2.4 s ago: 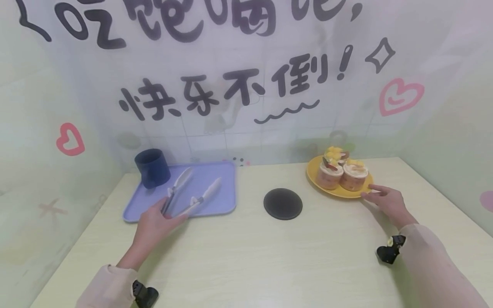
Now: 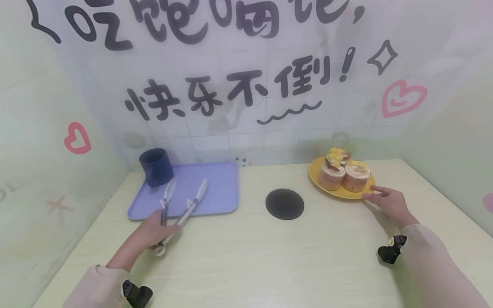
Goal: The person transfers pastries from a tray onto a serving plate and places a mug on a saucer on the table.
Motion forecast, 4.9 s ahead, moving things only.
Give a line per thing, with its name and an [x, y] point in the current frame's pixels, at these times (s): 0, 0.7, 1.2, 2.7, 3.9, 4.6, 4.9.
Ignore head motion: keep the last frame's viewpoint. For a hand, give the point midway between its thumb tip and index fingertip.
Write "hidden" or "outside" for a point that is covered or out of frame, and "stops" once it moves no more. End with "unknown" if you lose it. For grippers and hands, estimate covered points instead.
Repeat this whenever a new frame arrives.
left hand: [167, 224] [163, 219] [152, 215] [139, 190] [145, 181] [147, 174] [145, 174]

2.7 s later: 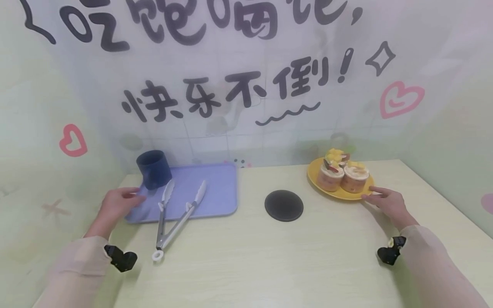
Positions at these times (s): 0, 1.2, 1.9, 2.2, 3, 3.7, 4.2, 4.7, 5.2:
dark blue mug: [154, 169] [154, 169] [155, 168] [154, 168] [153, 169] [156, 167] [154, 165] [151, 158] [152, 156]
left hand: [136, 193] [143, 183] [145, 176] [143, 176] [144, 177] [140, 177] [137, 174] [132, 169] [132, 168]

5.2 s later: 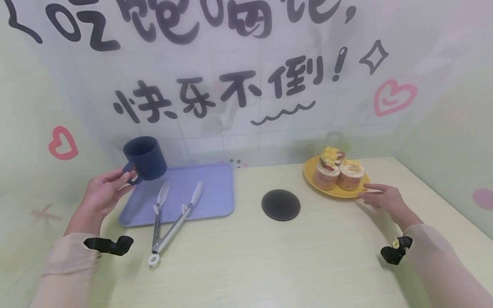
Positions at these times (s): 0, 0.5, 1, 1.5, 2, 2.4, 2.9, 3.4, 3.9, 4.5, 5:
dark blue mug: [146, 158] [145, 161] [155, 160] [170, 161] [181, 159] [193, 160] [209, 159] [224, 158] [243, 164] [258, 171] [268, 180]
left hand: [125, 170] [123, 174] [132, 174] [144, 176] [155, 175] [167, 176] [182, 175] [197, 175] [216, 179] [232, 183] [243, 191]
right hand: [355, 189] [348, 189] [328, 190] [308, 199] [295, 200] [291, 201] stops

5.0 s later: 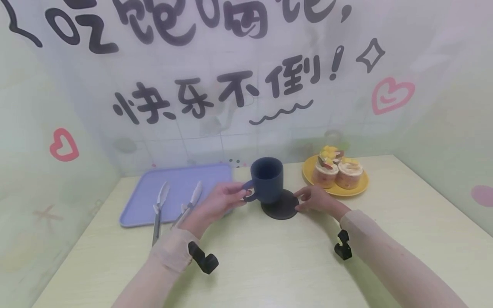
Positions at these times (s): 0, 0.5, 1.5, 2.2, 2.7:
dark blue mug: [267, 180] [275, 185] [280, 189] stops
left hand: [241, 191] [249, 193] [255, 196] [256, 196] [249, 197]

